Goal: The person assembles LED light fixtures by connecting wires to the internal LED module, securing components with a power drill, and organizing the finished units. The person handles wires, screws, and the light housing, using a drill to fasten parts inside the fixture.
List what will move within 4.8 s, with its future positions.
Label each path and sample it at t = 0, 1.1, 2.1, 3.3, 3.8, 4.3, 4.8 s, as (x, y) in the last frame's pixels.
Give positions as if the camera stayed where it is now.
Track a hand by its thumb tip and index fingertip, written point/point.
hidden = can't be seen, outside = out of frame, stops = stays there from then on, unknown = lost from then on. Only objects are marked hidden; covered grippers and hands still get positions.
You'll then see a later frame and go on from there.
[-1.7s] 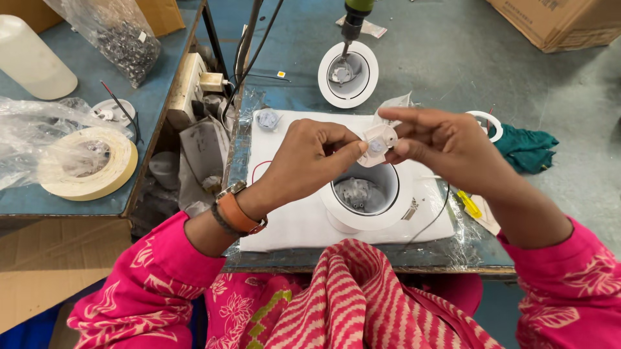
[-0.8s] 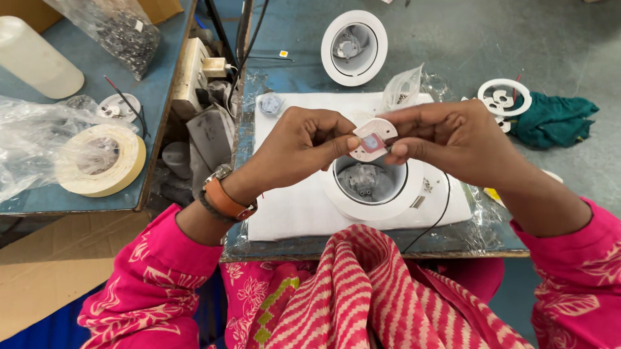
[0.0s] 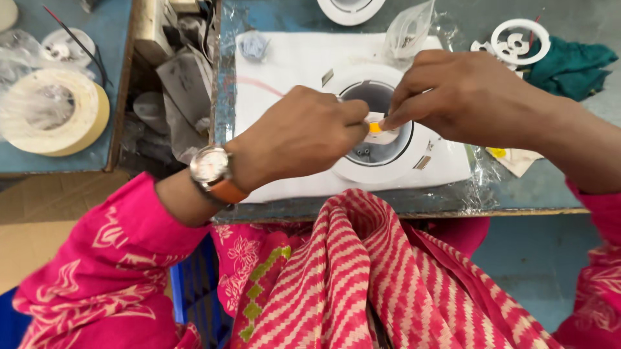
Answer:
white LED module with red and black wires: (376, 128) (359, 143) (348, 152) (357, 149) (354, 149) (360, 147) (362, 144)
round white light housing: (374, 124) (374, 124) (363, 136) (367, 129) (371, 123) stops
left hand: (351, 137)/(348, 133) (385, 217)/(343, 164) (382, 225)/(346, 168) (395, 219)/(353, 163) (395, 213)/(355, 156) (395, 213)/(357, 159) (399, 206)/(359, 155)
right hand: (416, 122)/(392, 124) (393, 142)/(393, 136) (381, 159)/(378, 151) (498, 178)/(504, 174) (469, 183)/(470, 176) (465, 173)/(466, 167) (465, 173)/(464, 166)

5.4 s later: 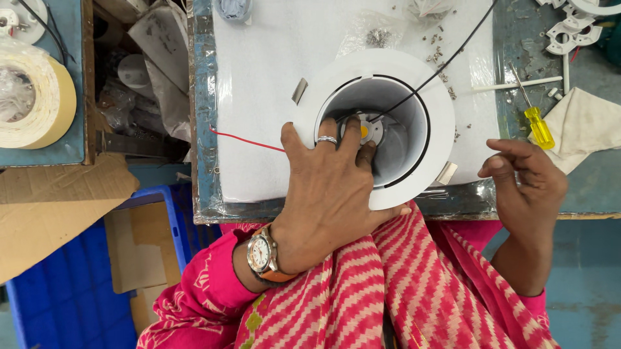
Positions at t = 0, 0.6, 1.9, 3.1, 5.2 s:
white LED module with red and black wires: (366, 131) (364, 129) (362, 131) (365, 132) (384, 124)
round white light housing: (373, 132) (371, 129) (364, 134) (369, 132) (391, 127)
left hand: (409, 212)/(359, 150) (411, 210)/(357, 149) (405, 208)/(361, 151) (406, 208)/(354, 166) (417, 199)/(376, 167)
right hand: (493, 156)/(493, 149) (489, 154)/(489, 146) (479, 101)/(485, 98) (509, 93)/(516, 89) unknown

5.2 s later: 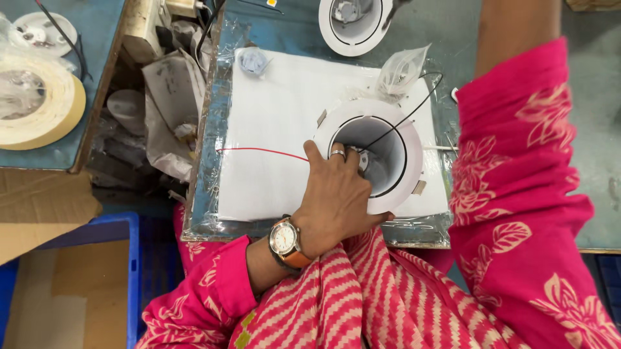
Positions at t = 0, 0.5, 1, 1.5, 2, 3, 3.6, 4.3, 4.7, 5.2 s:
white LED module with red and black wires: (359, 160) (360, 162) (361, 163) (361, 162) (362, 162) (353, 171) stops
round white light housing: (368, 157) (365, 157) (366, 156) (367, 153) (372, 154) (366, 171) stops
green power drill: hidden (479, 125) (472, 122) (463, 126) (479, 130) (505, 166) (518, 177) (552, 201) (549, 209) (554, 192)
left hand: (385, 221)/(351, 194) (389, 225)/(347, 205) (389, 223)/(348, 206) (392, 225)/(347, 207) (390, 226)/(349, 202) (407, 231)/(403, 228) (391, 188)/(389, 186) (428, 237)/(423, 225) (426, 237)/(418, 223) (395, 182)/(405, 168)

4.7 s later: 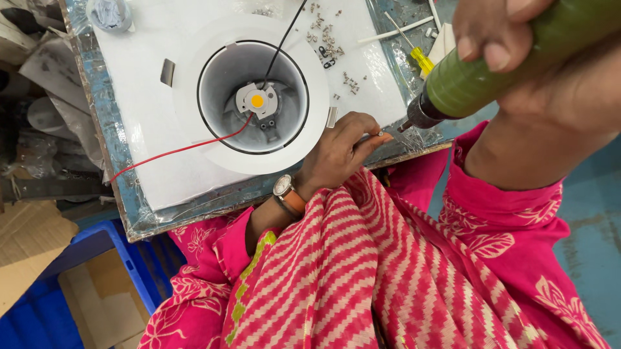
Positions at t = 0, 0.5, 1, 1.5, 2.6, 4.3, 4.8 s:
round white light housing: (252, 97) (252, 97) (252, 97) (252, 97) (252, 97) (252, 97) (270, 86)
green power drill: (500, 56) (505, 28) (515, 16) (502, 17) (530, 123) outside outside
left hand: (387, 143)/(375, 130) (339, 91)/(342, 69) (337, 89)/(351, 69) (343, 85)/(344, 81) (379, 178)/(381, 164) (245, 61)/outside (245, 52)/outside
right hand: outside/(501, 37) outside/(507, 12) outside/(507, 10) outside/(497, 13) outside/(504, 71) outside (332, 72)/outside

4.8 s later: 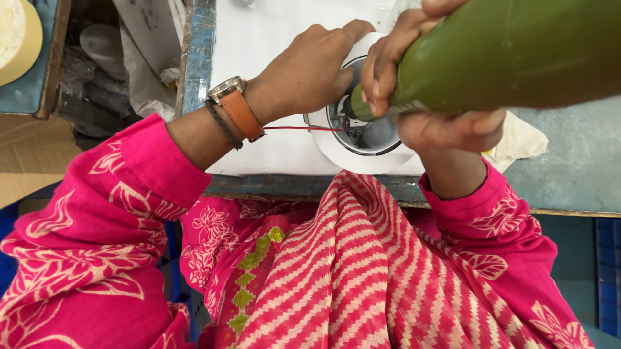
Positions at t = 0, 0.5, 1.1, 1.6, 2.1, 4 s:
green power drill: (475, 60) (485, 83) (464, 86) (507, 42) (504, 66) (531, 102)
left hand: (348, 70)/(368, 26) (345, 65)/(369, 25) (355, 68)/(372, 24) (350, 78)/(374, 23) (344, 111)/(343, 104) (286, 76)/(286, 72)
right hand: (497, 125)/(413, 34) (478, 155)/(432, 19) (427, 150)/(432, 24) outside (619, 114)/(490, 48) outside/(587, 66)

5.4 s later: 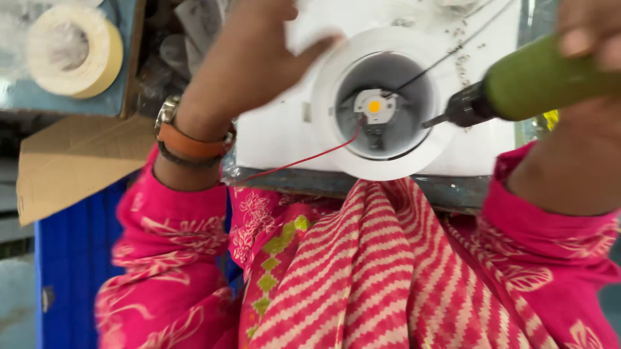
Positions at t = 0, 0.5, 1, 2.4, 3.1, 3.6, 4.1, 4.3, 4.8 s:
white LED module with red and black wires: (375, 107) (375, 107) (375, 107) (375, 107) (375, 107) (375, 107) (359, 109) (361, 108) (366, 105)
round white light housing: (384, 105) (384, 105) (384, 105) (397, 94) (406, 99) (413, 103) (398, 118) (400, 126) (396, 108)
green power drill: hidden hidden (605, 27) (478, 15) (499, 52) (529, 60) hidden hidden hidden
left hand: (316, 56)/(313, 4) (282, 101)/(279, 95) (288, 103)/(277, 102) (350, 108)/(349, 99) (363, 82)/(389, 68) (365, 87)/(391, 72) (356, 106)/(368, 63) (361, 131)/(371, 90) (353, 106)/(356, 56)

